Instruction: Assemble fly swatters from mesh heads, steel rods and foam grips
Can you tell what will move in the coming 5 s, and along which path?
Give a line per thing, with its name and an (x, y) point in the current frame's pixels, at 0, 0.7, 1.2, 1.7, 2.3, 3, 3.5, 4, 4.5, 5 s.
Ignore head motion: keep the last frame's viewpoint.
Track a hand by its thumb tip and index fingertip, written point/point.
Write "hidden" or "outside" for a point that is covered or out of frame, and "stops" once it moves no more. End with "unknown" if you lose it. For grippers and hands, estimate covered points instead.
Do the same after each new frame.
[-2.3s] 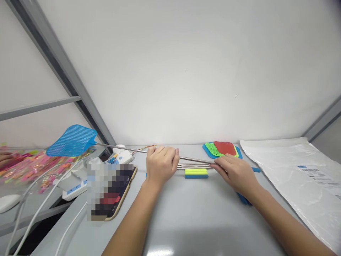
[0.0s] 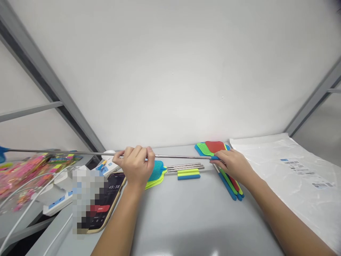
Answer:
blue telescopic fly swatter: (109, 154) (114, 155) (108, 153) (117, 154) (123, 159) (140, 160) (134, 159) (158, 158) (169, 161) (178, 166)
left hand: (150, 151)/(149, 160) (163, 155)/(161, 163) (157, 151)/(158, 159) (174, 156)/(171, 164) (168, 152)/(165, 163) (178, 156)/(175, 164) (171, 153)/(168, 165) (162, 150)/(160, 160) (178, 157)/(175, 164) (188, 164)/(188, 167)
right hand: (212, 160)/(219, 162) (204, 164)/(211, 168) (208, 162)/(214, 167) (200, 167)/(208, 170) (209, 163)/(216, 168) (206, 166)/(211, 169) (208, 161)/(217, 168) (212, 158)/(221, 166) stops

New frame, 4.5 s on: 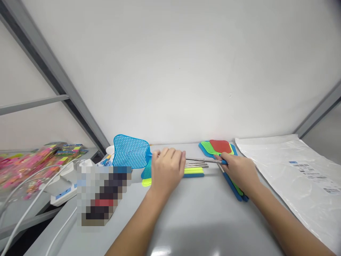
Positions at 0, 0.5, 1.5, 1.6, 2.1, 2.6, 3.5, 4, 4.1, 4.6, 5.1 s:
blue telescopic fly swatter: (173, 158) (183, 164) (193, 163) (194, 162) (196, 157) (210, 149) (227, 153) (225, 155) (225, 155) (220, 155) (220, 155)
left hand: (183, 155)/(180, 161) (194, 163)/(194, 166) (178, 148)/(175, 152) (177, 148)/(176, 152) (164, 143)/(162, 147) (175, 150)/(179, 155) (198, 171)/(197, 176) (198, 171)/(197, 176) (198, 171)/(197, 176) (173, 157)/(174, 157) (175, 163)/(176, 165)
right hand: (218, 157)/(227, 165) (218, 157)/(228, 166) (216, 159)/(225, 167) (215, 159)/(225, 167) (212, 162)/(215, 164) (226, 161)/(223, 160) (231, 158)/(232, 164) (228, 161)/(230, 163) (228, 161)/(230, 164) (223, 160)/(225, 160) (192, 178)/(195, 182)

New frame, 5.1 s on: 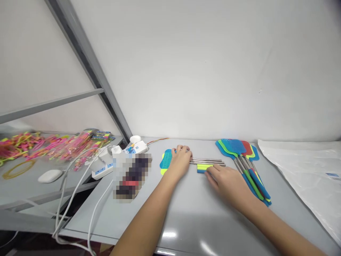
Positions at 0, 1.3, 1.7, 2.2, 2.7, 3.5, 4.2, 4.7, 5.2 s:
telescopic steel rod: (206, 159) (204, 154) (217, 156) (255, 162) (259, 156) (273, 159) (236, 162) (233, 168) (233, 168)
blue foam grip: (202, 171) (202, 171) (202, 171) (212, 173) (228, 178) (232, 179) (226, 182) hidden hidden
left hand: (192, 157)/(192, 159) (198, 152)/(196, 153) (215, 161)/(213, 158) (209, 177)/(205, 172) (225, 183)/(224, 179) (234, 185)/(232, 182) (223, 175)/(221, 164) (227, 171)/(234, 165) (233, 171)/(238, 173)
right hand: (209, 173)/(212, 177) (209, 164)/(209, 158) (220, 159)/(214, 156) (245, 161)/(238, 161) (251, 155)/(246, 164) (275, 153)/(267, 169) (230, 164)/(225, 174) (222, 174)/(215, 174) (223, 174)/(215, 174)

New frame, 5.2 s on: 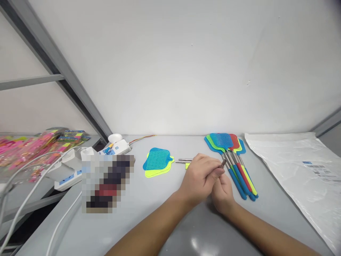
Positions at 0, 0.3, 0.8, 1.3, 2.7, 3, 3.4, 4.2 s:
telescopic steel rod: (222, 166) (221, 167) (187, 152) (184, 154) (183, 159) (184, 159) (183, 159) (187, 171)
blue foam grip: hidden hidden (201, 173) (197, 175) (204, 174) (205, 174) (205, 175) (217, 177)
blue mesh swatter head: (157, 159) (157, 159) (157, 159) (157, 159) (151, 156) (160, 156) (161, 155) (154, 175)
left hand: (222, 170)/(227, 172) (221, 172)/(226, 172) (182, 145)/(191, 148) (176, 142)/(185, 153) (170, 161)/(172, 161) (166, 156)/(165, 148) (167, 156)/(164, 150) (154, 146)/(150, 162)
right hand: (212, 173)/(203, 173) (212, 173)/(203, 174) (198, 175)/(198, 184) (195, 178)/(197, 189) (197, 172)/(198, 171) (198, 172)/(198, 171) (197, 172)/(197, 171) (208, 176)/(206, 175)

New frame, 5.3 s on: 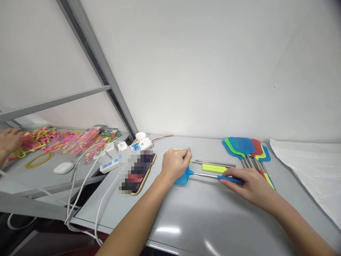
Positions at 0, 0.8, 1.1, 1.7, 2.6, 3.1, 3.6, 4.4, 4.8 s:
telescopic steel rod: (205, 176) (200, 160) (199, 161) (201, 161) (189, 164) (201, 159) (180, 158) (170, 153) (194, 156)
blue foam grip: (232, 181) (219, 176) (215, 178) (212, 176) (226, 219) (230, 219) (233, 219) (241, 225) (259, 245)
blue mesh swatter head: (182, 176) (176, 137) (177, 138) (181, 135) (160, 126) (181, 117) (136, 106) (105, 86) (138, 77)
left hand: (190, 150)/(185, 164) (186, 143)/(192, 144) (188, 144)/(194, 146) (197, 151)/(208, 159) (173, 138)/(180, 147) (204, 156)/(212, 168) (166, 135)/(172, 144) (159, 134)/(166, 144) (192, 150)/(202, 160)
right hand: (223, 181)/(222, 181) (214, 175)/(211, 176) (213, 176)/(208, 177) (211, 174)/(210, 181) (201, 183)/(207, 201) (209, 175)/(210, 192) (202, 183)/(211, 200) (204, 188)/(217, 204) (210, 182)/(216, 197)

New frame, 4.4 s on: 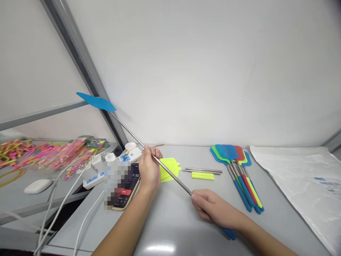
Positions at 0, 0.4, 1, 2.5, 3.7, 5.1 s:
telescopic steel rod: (160, 163) (182, 165) (163, 163) (158, 125) (169, 150) (195, 178)
blue foam grip: (225, 229) (241, 246) (233, 224) (204, 187) (206, 187) (218, 192)
blue mesh swatter head: (98, 102) (130, 95) (85, 100) (110, 55) (118, 104) (159, 155)
left hand: (149, 145)/(156, 155) (180, 159)/(190, 168) (149, 148)/(160, 155) (185, 160)/(197, 164) (189, 162)/(198, 168) (175, 159)/(187, 164)
right hand: (192, 195)/(204, 211) (198, 189)/(203, 204) (199, 196)/(212, 211) (202, 190)/(210, 201) (204, 187)/(214, 199) (210, 196)/(223, 203)

